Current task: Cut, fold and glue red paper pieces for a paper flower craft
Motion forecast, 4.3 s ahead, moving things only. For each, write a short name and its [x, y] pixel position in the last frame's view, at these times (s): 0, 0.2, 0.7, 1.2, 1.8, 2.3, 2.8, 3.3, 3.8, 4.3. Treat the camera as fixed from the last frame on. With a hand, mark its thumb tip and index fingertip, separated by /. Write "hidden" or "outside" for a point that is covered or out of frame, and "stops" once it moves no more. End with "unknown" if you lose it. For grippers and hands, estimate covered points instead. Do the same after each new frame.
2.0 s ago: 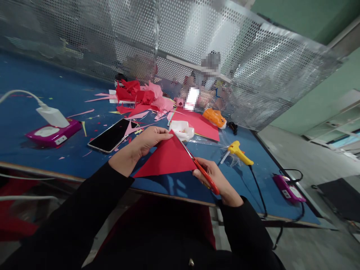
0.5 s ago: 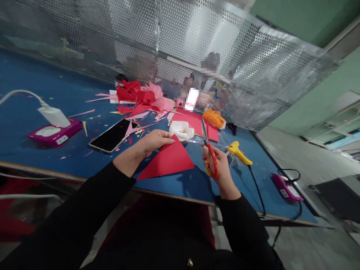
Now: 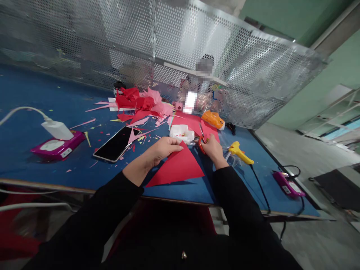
red paper triangle: [178, 167] [180, 170] [185, 174] [178, 173] [174, 176] stops
red and yellow scissors: [202, 140] [201, 141] [202, 143] [199, 143] [199, 143] [200, 143] [204, 139] [212, 130] [198, 138] [203, 136]
left hand: [185, 150]/[185, 150] [187, 151]/[188, 152] [190, 156]/[191, 157] [182, 154]/[185, 155] [178, 146]/[182, 139] [174, 144]/[177, 145] [174, 145]/[179, 143] [178, 139]/[181, 132] [179, 133]/[183, 135] [186, 141]/[190, 140]
right hand: [195, 139]/[206, 138] [196, 142]/[206, 140] [200, 144]/[204, 142] [199, 143]/[202, 140] [198, 144]/[198, 140] [199, 144]/[199, 140] [196, 141]/[208, 134] [223, 126]/[208, 132] [218, 134]/[197, 147] [228, 133]/[203, 149]

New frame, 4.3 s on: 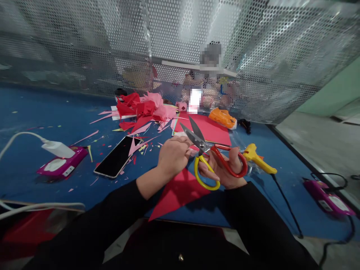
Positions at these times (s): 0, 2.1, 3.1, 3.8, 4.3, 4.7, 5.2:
red and yellow scissors: [208, 149] [217, 141] [218, 145] [199, 153] stops
pink paper strip: hidden hidden [163, 152] [176, 151] [175, 148] [170, 148] [168, 144]
left hand: [190, 151]/[195, 149] [164, 127]/[160, 123] [154, 137]/[150, 140] [167, 137]/[164, 140] [183, 151]/[179, 155] [176, 148]/[173, 153] [181, 151]/[179, 157]
right hand: [240, 146]/[209, 165] [222, 139]/[216, 144] [203, 152]/[204, 140] [184, 162]/[185, 150] [184, 161]/[186, 149] stops

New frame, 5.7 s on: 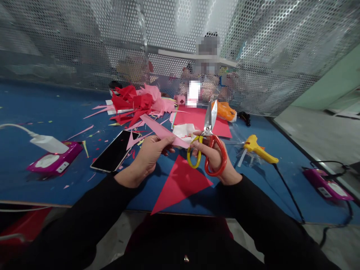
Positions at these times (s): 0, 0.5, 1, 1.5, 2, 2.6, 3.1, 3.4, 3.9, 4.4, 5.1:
red and yellow scissors: [208, 139] [212, 141] [186, 154] [201, 143] [199, 143] [198, 157] stops
pink paper strip: [165, 133] [170, 134] [174, 141] [167, 133] [166, 132] [158, 129] [160, 131] [158, 130] [157, 127] [158, 127] [163, 129]
left hand: [177, 137]/[175, 143] [181, 135]/[176, 153] [184, 149]/[182, 149] [184, 145]/[180, 149] [183, 146]/[180, 147] [177, 140]/[173, 139] [178, 142]/[173, 141] [178, 143]/[174, 142] [177, 142]/[173, 141] [178, 143]/[173, 143] [172, 138]/[173, 141]
right hand: [192, 142]/[193, 134] [194, 145]/[198, 132] [192, 156]/[182, 144] [188, 147]/[191, 139] [187, 150]/[188, 143] [194, 164]/[193, 167] [189, 166]/[197, 171] [189, 166]/[198, 170] [189, 165]/[197, 171] [189, 167]/[199, 172] [190, 164]/[197, 171]

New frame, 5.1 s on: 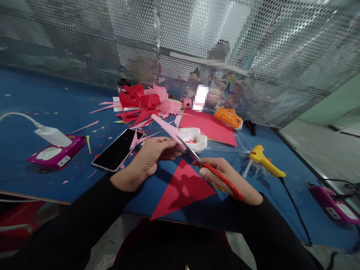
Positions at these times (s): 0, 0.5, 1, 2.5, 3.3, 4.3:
right hand: [197, 170]/[202, 178] [195, 173]/[203, 178] [195, 172]/[200, 178] [200, 176]/[198, 176] [195, 174]/[199, 178] [199, 178]/[196, 174]

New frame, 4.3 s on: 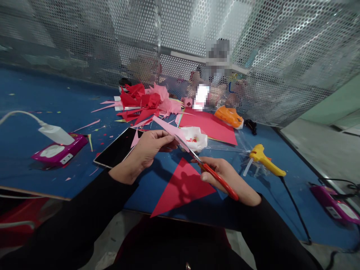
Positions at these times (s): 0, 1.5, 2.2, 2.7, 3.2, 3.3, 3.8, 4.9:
pink paper strip: [172, 130] [174, 133] [177, 134] [175, 134] [176, 134] [176, 134] [177, 135] [180, 139]
left hand: [180, 135]/[176, 140] [184, 139]/[178, 144] [185, 142]/[179, 145] [184, 142]/[179, 144] [178, 135]/[177, 141] [178, 135]/[177, 141] [178, 136]/[177, 141] [184, 141]/[178, 146]
right hand: [199, 176]/[196, 172] [203, 177]/[195, 171] [197, 175]/[195, 174] [195, 174]/[197, 177] [194, 175]/[200, 176] [195, 175]/[199, 176] [203, 180]/[196, 173] [202, 184]/[193, 171]

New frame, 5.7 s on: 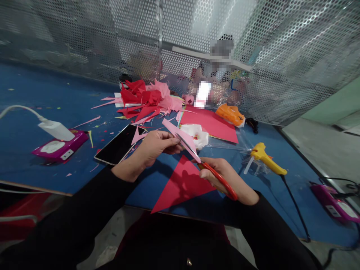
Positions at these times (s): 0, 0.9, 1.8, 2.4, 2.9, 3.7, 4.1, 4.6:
pink paper strip: [183, 138] [184, 139] [185, 140] [185, 140] [187, 142] stops
left hand: [185, 139]/[180, 144] [184, 138]/[179, 142] [183, 138]/[180, 143] [182, 134]/[177, 139] [183, 138]/[179, 141] [180, 133]/[177, 139] stops
right hand: [198, 173]/[201, 176] [202, 181]/[194, 170] [198, 174]/[198, 174] [197, 180]/[192, 165] [197, 178]/[193, 168] [194, 172]/[195, 170] [193, 172]/[202, 173] [195, 175]/[201, 172]

